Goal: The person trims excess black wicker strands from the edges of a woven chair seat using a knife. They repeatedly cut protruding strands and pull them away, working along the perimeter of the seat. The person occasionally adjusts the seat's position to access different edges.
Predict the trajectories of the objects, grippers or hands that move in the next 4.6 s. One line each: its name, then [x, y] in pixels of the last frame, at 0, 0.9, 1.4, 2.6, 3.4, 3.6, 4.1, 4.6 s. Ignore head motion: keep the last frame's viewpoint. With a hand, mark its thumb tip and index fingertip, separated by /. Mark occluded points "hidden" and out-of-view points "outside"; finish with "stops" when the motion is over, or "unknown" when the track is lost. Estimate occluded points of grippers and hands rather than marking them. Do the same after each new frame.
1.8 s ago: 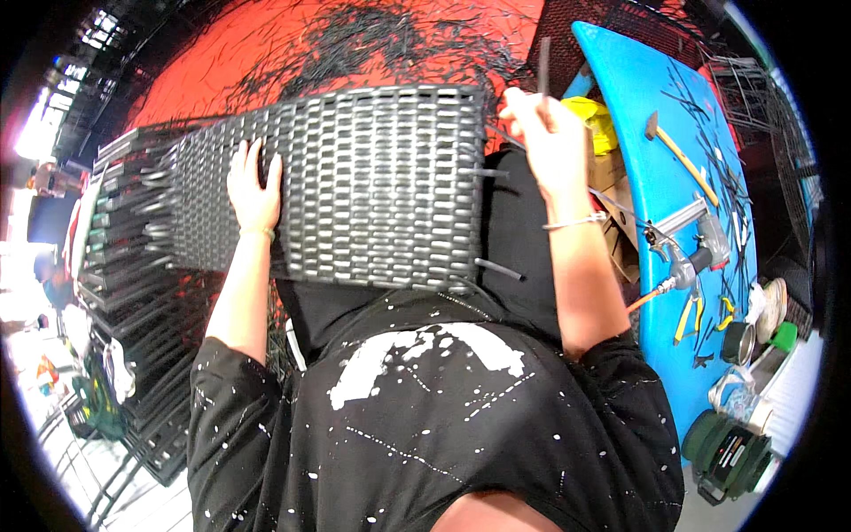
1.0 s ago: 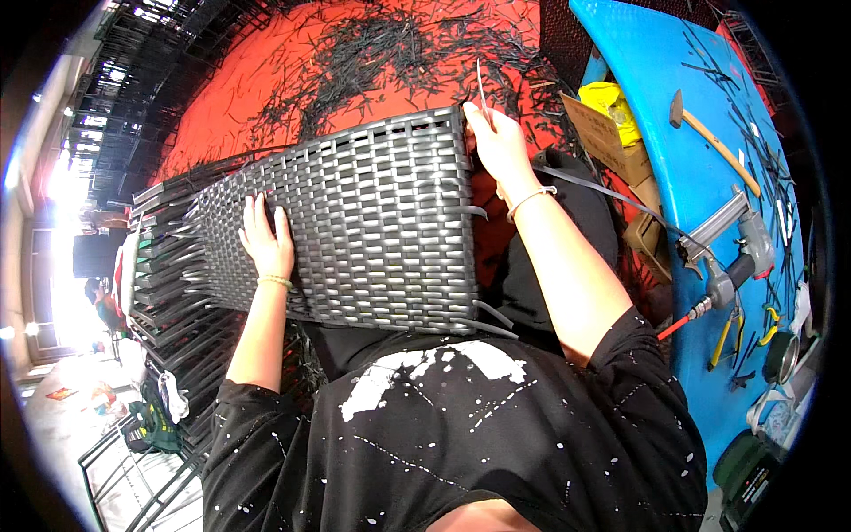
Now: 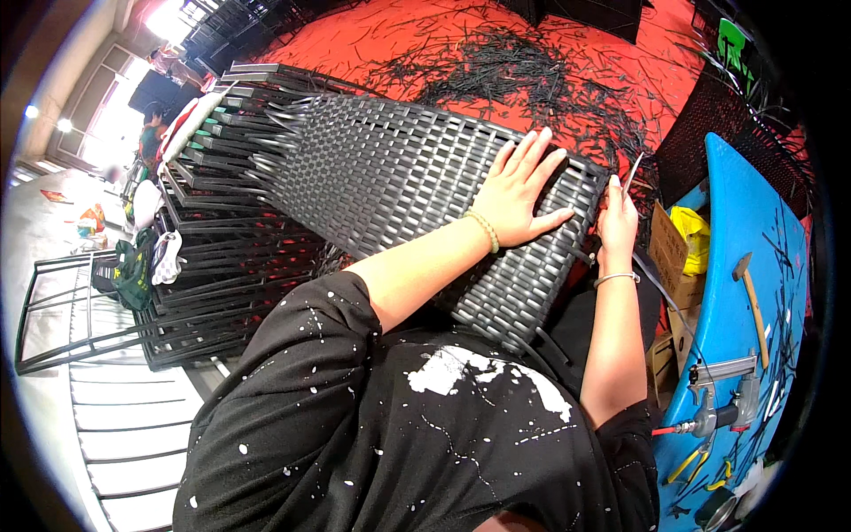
left hand: [567, 213]/[557, 150] [522, 196]/[512, 141] [411, 165]/[382, 138] [449, 145]/[425, 109] [451, 146]/[427, 112] stops

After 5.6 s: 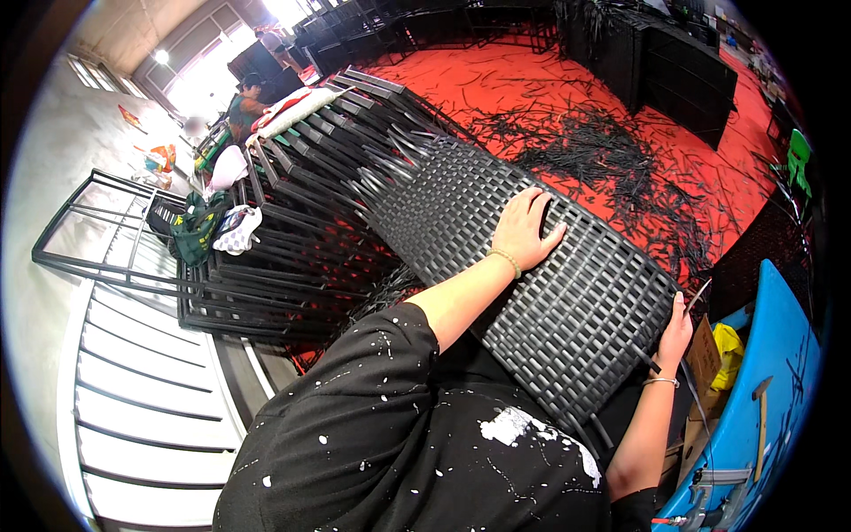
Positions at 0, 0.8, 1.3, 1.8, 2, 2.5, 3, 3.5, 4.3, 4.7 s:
black woven wicker seat panel: [508, 270] [536, 281] [538, 284] [537, 284] [537, 284] [537, 284] hidden hidden hidden [537, 284]
metal knife tool: [695, 298] [693, 303] [731, 304] [725, 304] [710, 305] [717, 320] [722, 318] [714, 308] [715, 312] [710, 306]
right hand: [681, 296]/[667, 300] [693, 302]/[695, 295] [708, 309]/[724, 293] [703, 308]/[730, 296] [708, 305]/[715, 301] [720, 315]/[721, 313] [716, 313]/[720, 311] [708, 309]/[721, 311] [710, 305]/[715, 308] [726, 327]/[720, 318]

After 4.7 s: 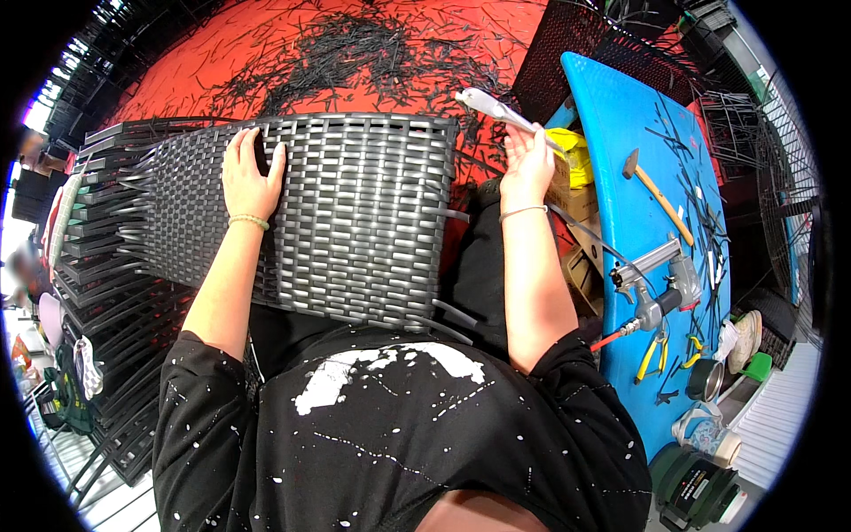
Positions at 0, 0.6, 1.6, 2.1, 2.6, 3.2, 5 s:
black woven wicker seat panel: [303, 215] [303, 215] [303, 215] [303, 214] [303, 214] [296, 216] [317, 233]
metal knife tool: [512, 118] [500, 154] [493, 143] [492, 143] [490, 143] [474, 142] [525, 139]
right hand: [544, 128]/[531, 123] [511, 119]/[483, 126] [484, 120]/[466, 133] [481, 120]/[464, 134] [480, 120]/[464, 134] [453, 132]/[452, 147] [511, 138]/[508, 138]

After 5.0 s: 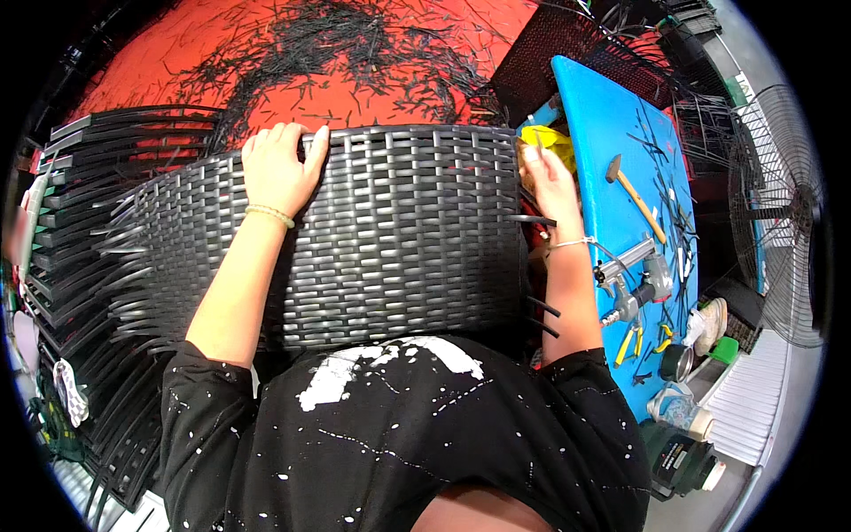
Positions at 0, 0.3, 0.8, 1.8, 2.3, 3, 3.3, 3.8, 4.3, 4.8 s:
black woven wicker seat panel: [332, 239] [340, 242] [335, 242] [343, 241] stops
metal knife tool: [539, 153] [569, 224] [502, 206] [521, 156] [521, 139] [517, 151] [510, 150] [540, 151] [518, 157] [545, 144]
left hand: [325, 135]/[303, 137] [328, 134]/[308, 135] [334, 134]/[315, 132] [334, 133]/[316, 133] [335, 134]/[317, 133] [336, 135]/[319, 132] [333, 135]/[315, 133] [331, 136]/[314, 133] [328, 135]/[312, 132] [333, 136]/[319, 135]
right hand: [527, 152]/[520, 149] [578, 184]/[545, 187] [493, 171]/[478, 190] [524, 158]/[534, 172] [526, 143]/[530, 170] [517, 155]/[528, 173] [496, 156]/[517, 166] [537, 142]/[534, 171] [507, 160]/[525, 172] [538, 144]/[538, 172]

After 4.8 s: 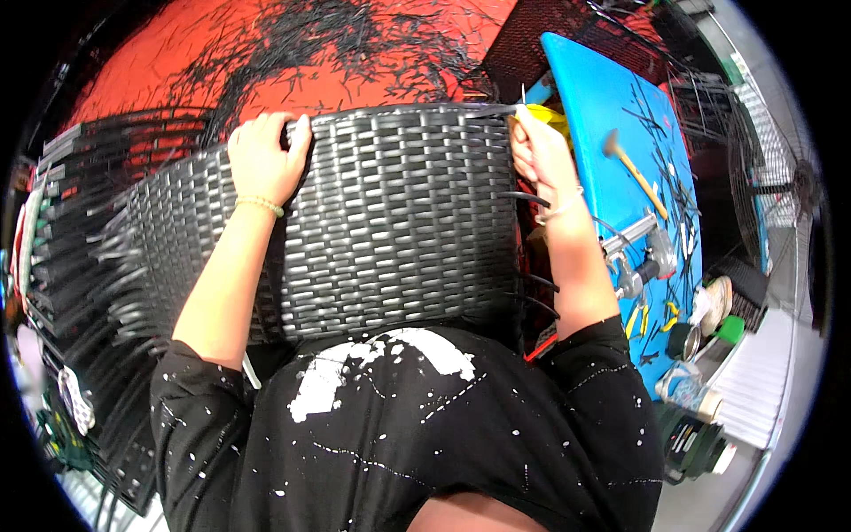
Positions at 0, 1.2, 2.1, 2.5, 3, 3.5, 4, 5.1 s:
black woven wicker seat panel: [326, 226] [320, 238] [315, 232] [318, 229] [317, 230] [331, 227] [340, 218] [384, 230]
metal knife tool: [525, 113] [553, 99] [604, 91] [478, 92] [587, 78] [679, 65] [551, 94] [495, 161]
long black wicker strand: [497, 112] [516, 111] [567, 96] [595, 97] [564, 76] [585, 161] hidden [513, 127]
left hand: [306, 122]/[293, 123] [308, 119]/[294, 117] [308, 119]/[294, 118] [303, 122]/[289, 123] [306, 122]/[291, 121] [303, 120]/[292, 119] [310, 123]/[304, 108] [465, 104]/[452, 98]
right hand: [518, 113]/[521, 142] [541, 94]/[542, 92] [574, 97]/[587, 99] [487, 99]/[483, 83] [570, 78]/[580, 85] [683, 69]/[669, 77] [527, 103]/[528, 109] [484, 166]/[493, 135]

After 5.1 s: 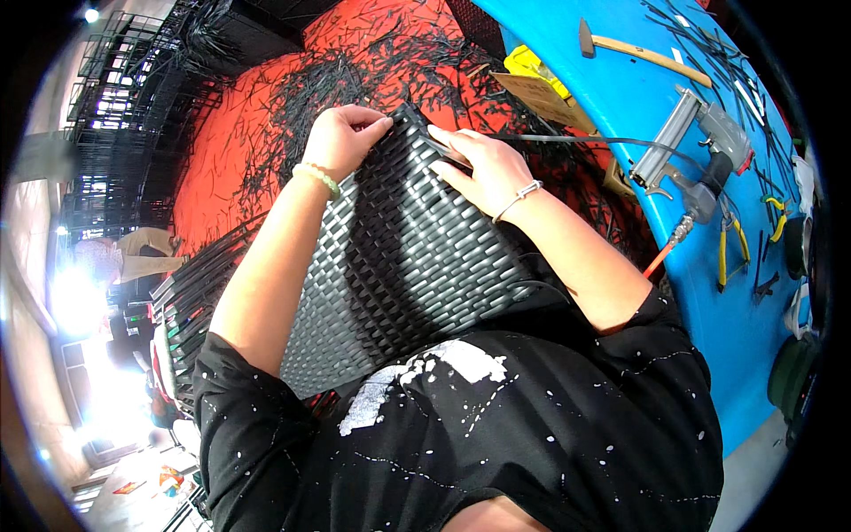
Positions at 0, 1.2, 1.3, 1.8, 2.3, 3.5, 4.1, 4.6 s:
black woven wicker seat panel: [379, 273] [363, 279] [348, 275] [331, 290] [365, 275] [359, 275] [337, 285] [313, 299]
metal knife tool: [449, 154] [454, 105] [458, 94] [441, 113] [435, 96] [728, 108] [750, 173] [743, 195]
long black wicker strand: [419, 122] [415, 112] [416, 97] [408, 111] [418, 88] [613, 84] [594, 109] [585, 120]
left hand: [390, 124]/[383, 123] [401, 126]/[394, 125] [404, 128]/[397, 127] [403, 129]/[394, 116] [398, 129]/[368, 111] [404, 132]/[372, 107] [410, 131]/[397, 102] [453, 124]/[430, 97]
right hand: [438, 168]/[433, 132] [440, 121]/[433, 107] [437, 108]/[424, 90] [439, 120]/[421, 104] [427, 97]/[434, 74] [740, 46]/[699, 37] [733, 89]/[705, 95] [727, 113]/[694, 133]

